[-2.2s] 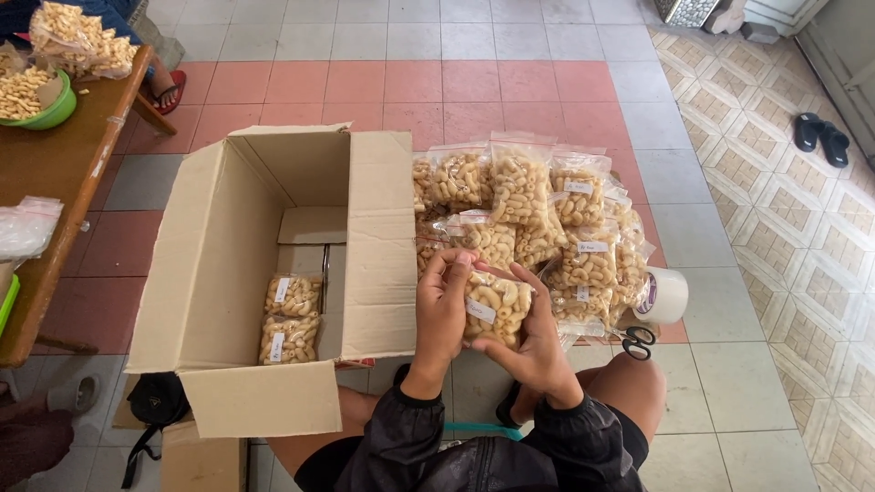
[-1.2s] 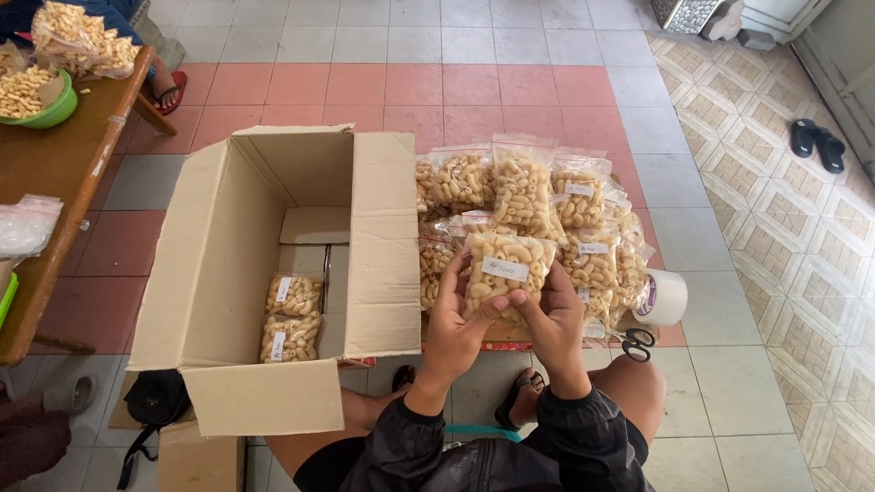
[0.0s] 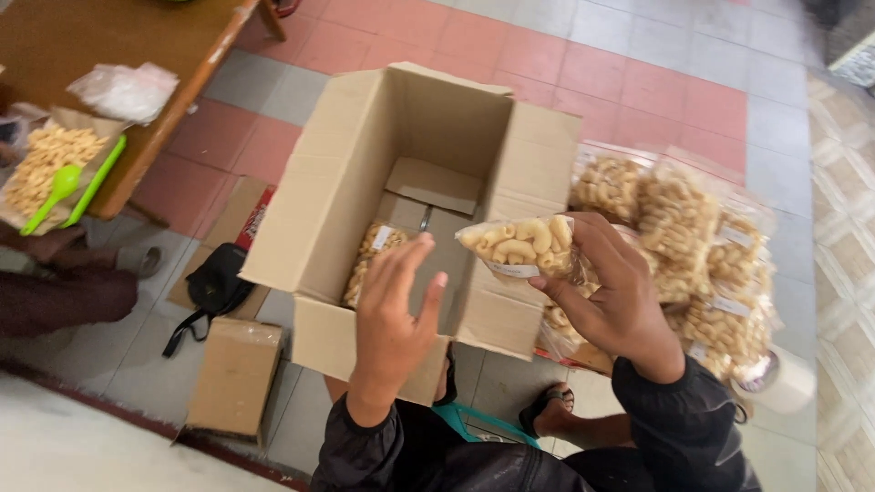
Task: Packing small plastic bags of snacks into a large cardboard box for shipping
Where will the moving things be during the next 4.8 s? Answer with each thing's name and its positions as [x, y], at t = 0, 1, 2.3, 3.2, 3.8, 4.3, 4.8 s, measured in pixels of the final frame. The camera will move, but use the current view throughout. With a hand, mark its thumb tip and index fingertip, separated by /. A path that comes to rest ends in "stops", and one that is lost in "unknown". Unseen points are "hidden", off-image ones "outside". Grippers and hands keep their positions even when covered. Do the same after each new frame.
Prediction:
clear zip bag of macaroni snacks: [520, 246] [396, 210] [400, 206] [417, 213] stops
clear zip bag of macaroni snacks: [680, 212] [680, 212] [680, 212] [680, 212] [680, 212] [690, 215] [652, 292]
left hand: [440, 275]/[433, 240] [364, 262]/[348, 244] [373, 263]/[359, 249] [558, 340]/[563, 305] [633, 404]/[652, 375] [636, 396]/[656, 367] [666, 288]/[651, 255]
right hand: [533, 281]/[549, 228] [404, 200]/[416, 206] [406, 203]/[416, 204] [580, 348]/[567, 285] [703, 251]/[745, 240] [689, 243]/[744, 222] [678, 349]/[725, 333]

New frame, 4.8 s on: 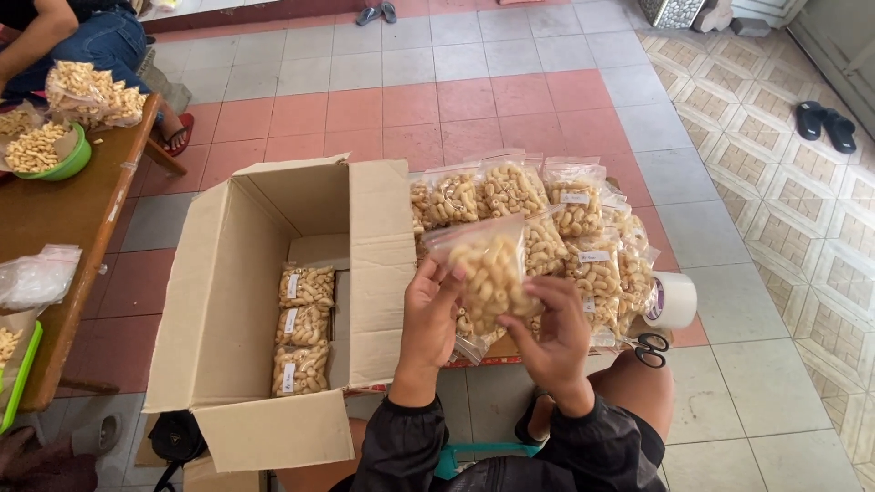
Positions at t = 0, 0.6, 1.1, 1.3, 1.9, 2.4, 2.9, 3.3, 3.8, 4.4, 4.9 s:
clear zip bag of macaroni snacks: [488, 273] [505, 309] [501, 313] [501, 312] [503, 310] [505, 311] [506, 313] [503, 314] [501, 315] [499, 327] [503, 312]
left hand: [464, 269]/[463, 245] [503, 282]/[503, 292] [478, 288]/[492, 283] [478, 287]/[496, 278] [481, 291]/[493, 276] [484, 286]/[495, 278] [487, 289]/[498, 279] [480, 292]/[490, 284] [480, 293]/[494, 291] [482, 297]/[504, 292] [507, 312]/[504, 291]
right hand: [505, 313]/[529, 286] [524, 295]/[543, 256] [512, 289]/[523, 261] [533, 274]/[529, 261] [527, 273]/[527, 279] [519, 280]/[523, 269] [505, 294]/[518, 276] [534, 280]/[534, 279] [513, 295]/[526, 268] [508, 310]/[520, 271] [517, 286]/[515, 286]

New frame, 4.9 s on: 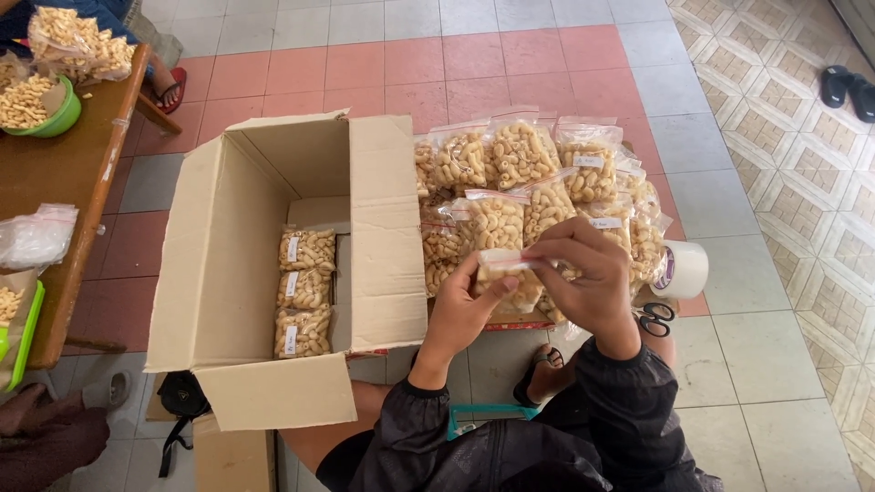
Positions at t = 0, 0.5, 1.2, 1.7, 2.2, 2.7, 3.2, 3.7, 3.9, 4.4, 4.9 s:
clear zip bag of macaroni snacks: [509, 280] [498, 279] [538, 260] [499, 257] [470, 268] [404, 244] [263, 207] [287, 214] [288, 212] [304, 202] [300, 210]
left hand: [514, 280]/[511, 259] [506, 271]/[503, 249] [462, 262]/[469, 239] [503, 297]/[466, 237] [470, 303]/[448, 239] [396, 277]/[369, 239] [231, 266]/[181, 251] [275, 272]/[214, 241] [271, 271]/[213, 241] [267, 272]/[215, 241] [262, 271]/[214, 242]
right hand: [526, 253]/[523, 253] [512, 276]/[502, 275] [535, 289]/[532, 252] [529, 275]/[522, 235] [479, 294]/[496, 213] [417, 264]/[428, 217] [281, 211]/[248, 190] [295, 208]/[282, 194] [293, 203]/[282, 190] [305, 193]/[298, 178] [302, 200]/[296, 185]

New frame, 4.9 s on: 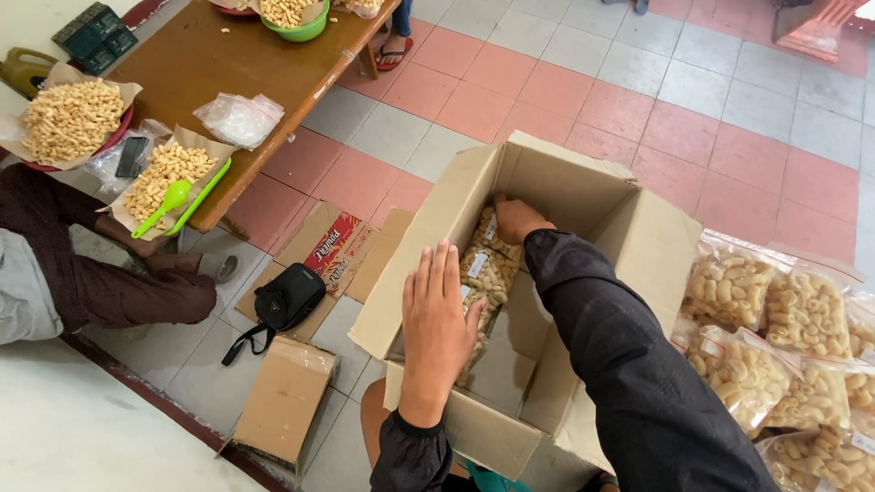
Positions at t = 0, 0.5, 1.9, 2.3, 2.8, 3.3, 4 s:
left hand: [482, 302]/[455, 251] [495, 309]/[470, 252] [466, 299]/[470, 251] [451, 312]/[471, 254] [458, 305]/[470, 255] [539, 333]/[535, 286] [589, 392]/[626, 324]
right hand: [504, 224]/[502, 204] [505, 220]/[512, 230] [507, 222]/[514, 234] [509, 290]/[514, 301] [487, 333]/[498, 334] [581, 415]/[578, 364] outside/[775, 491]

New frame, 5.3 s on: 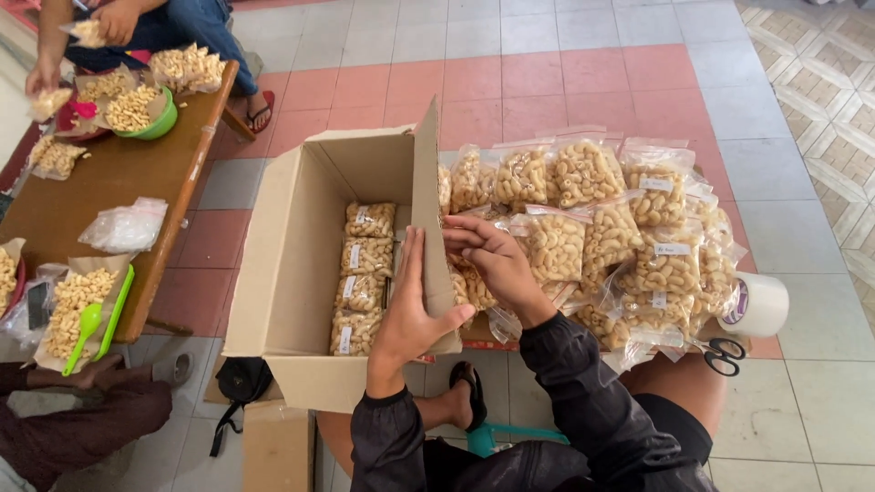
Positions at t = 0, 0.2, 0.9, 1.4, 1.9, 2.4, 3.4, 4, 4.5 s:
clear zip bag of macaroni snacks: hidden hidden [461, 215] [569, 233] [575, 241] [577, 241] [557, 292] [554, 300] [556, 307]
left hand: [477, 313]/[421, 231] [462, 300]/[423, 229] [484, 312]/[436, 231] [431, 298]/[431, 265] [424, 290]/[423, 263] [459, 274]/[432, 238] [539, 292]/[537, 264] [536, 269]/[544, 271] [542, 270]/[554, 277]
right hand: [466, 258]/[449, 215] [451, 220]/[440, 204] [458, 208]/[453, 202] [584, 249]/[597, 242] [595, 261]/[611, 255] [598, 264]/[617, 255] [575, 280]/[588, 254] [568, 280]/[572, 272] [573, 284]/[584, 268]

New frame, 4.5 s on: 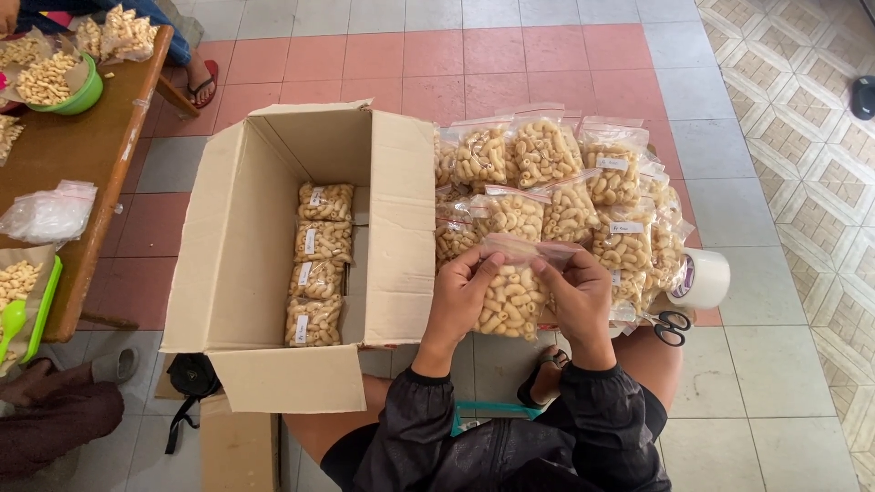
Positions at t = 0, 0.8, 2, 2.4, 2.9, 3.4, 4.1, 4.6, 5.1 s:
clear zip bag of macaroni snacks: [515, 290] [514, 297] [486, 288] [513, 282] [512, 289] [504, 278] [388, 282] [282, 288] [337, 289]
left hand: [501, 253]/[513, 260] [512, 290]/[516, 262] [475, 260]/[481, 241] [481, 262]/[484, 232] [485, 265]/[492, 241] [498, 284]/[495, 256] [391, 296]/[374, 254] [286, 296]/[264, 280] [272, 317]/[264, 290]
right hand: [533, 266]/[543, 250] [528, 271]/[549, 244] [493, 311]/[495, 268] [534, 299]/[530, 268] [533, 299]/[525, 268] [519, 292]/[545, 245] [412, 302]/[376, 250] [289, 291]/[270, 278] [324, 280]/[322, 277]

